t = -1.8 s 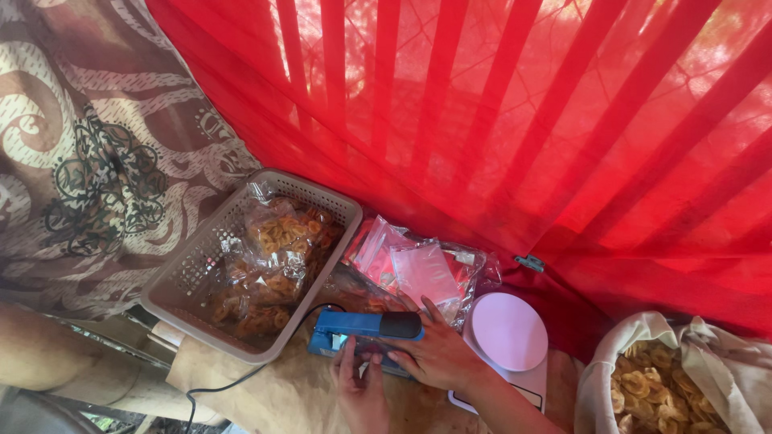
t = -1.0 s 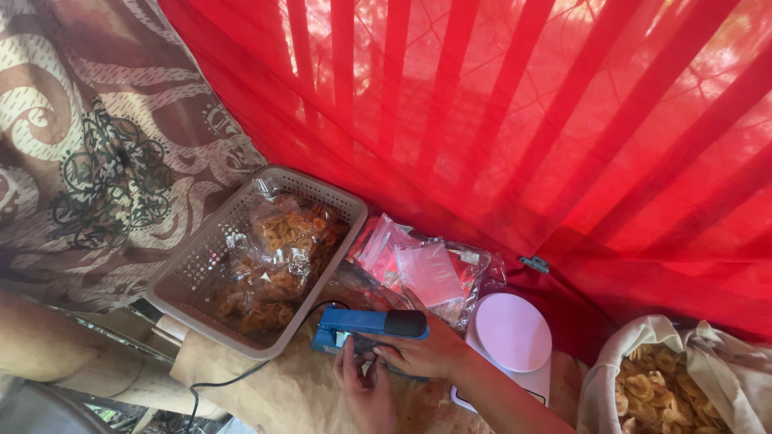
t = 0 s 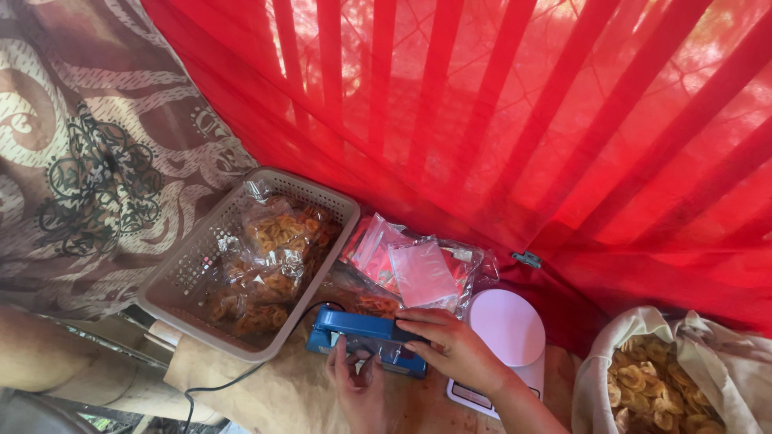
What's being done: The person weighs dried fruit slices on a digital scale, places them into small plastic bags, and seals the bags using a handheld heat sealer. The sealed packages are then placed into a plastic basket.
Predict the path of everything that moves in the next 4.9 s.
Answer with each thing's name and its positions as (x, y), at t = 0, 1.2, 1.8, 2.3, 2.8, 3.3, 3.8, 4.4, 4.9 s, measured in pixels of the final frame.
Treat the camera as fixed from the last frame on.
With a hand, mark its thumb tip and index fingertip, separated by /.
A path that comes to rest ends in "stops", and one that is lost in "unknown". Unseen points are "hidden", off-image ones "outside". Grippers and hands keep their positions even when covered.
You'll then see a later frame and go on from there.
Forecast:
left hand: (380, 360)/(342, 337) (371, 356)/(359, 346) (378, 354)/(359, 340) (380, 350)/(359, 339) (380, 353)/(358, 339) (374, 354)/(344, 345) (375, 350)/(382, 357) stops

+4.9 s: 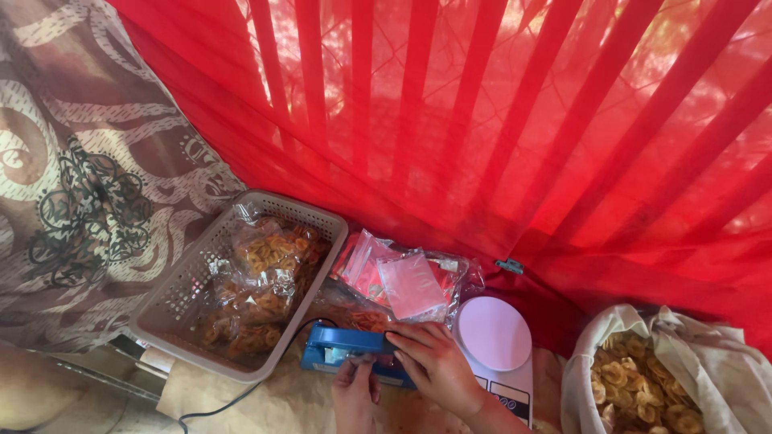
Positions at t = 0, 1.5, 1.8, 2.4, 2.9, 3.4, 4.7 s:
small clear bag of dried fruit slices: (368, 322) (492, 360) (459, 340) (282, 251) stops
small empty clear plastic bag: hidden hidden hidden hidden hidden (433, 307) (509, 335)
left hand: (368, 355)/(373, 363) (495, 349)/(500, 344) (447, 317)/(456, 318) (299, 246)/(269, 223) (464, 373)/(471, 361) (454, 346)/(455, 330) (487, 337)/(486, 317)
right hand: (396, 354)/(389, 333) (514, 364)/(497, 348) (503, 361)/(482, 340) (433, 331)/(424, 307) (430, 334)/(428, 315) (434, 326)/(428, 307) (539, 322)/(531, 316)

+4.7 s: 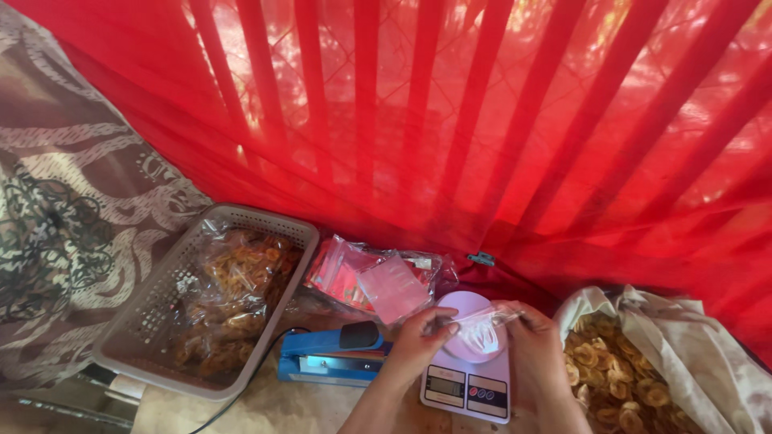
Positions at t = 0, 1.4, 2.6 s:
small empty clear plastic bag: (476, 328) (476, 354) (504, 343)
left hand: (456, 332)/(455, 312) (462, 348)/(457, 342) (492, 345)/(503, 331)
right hand: (504, 312)/(496, 307) (499, 365)/(497, 356) (624, 407)/(627, 376)

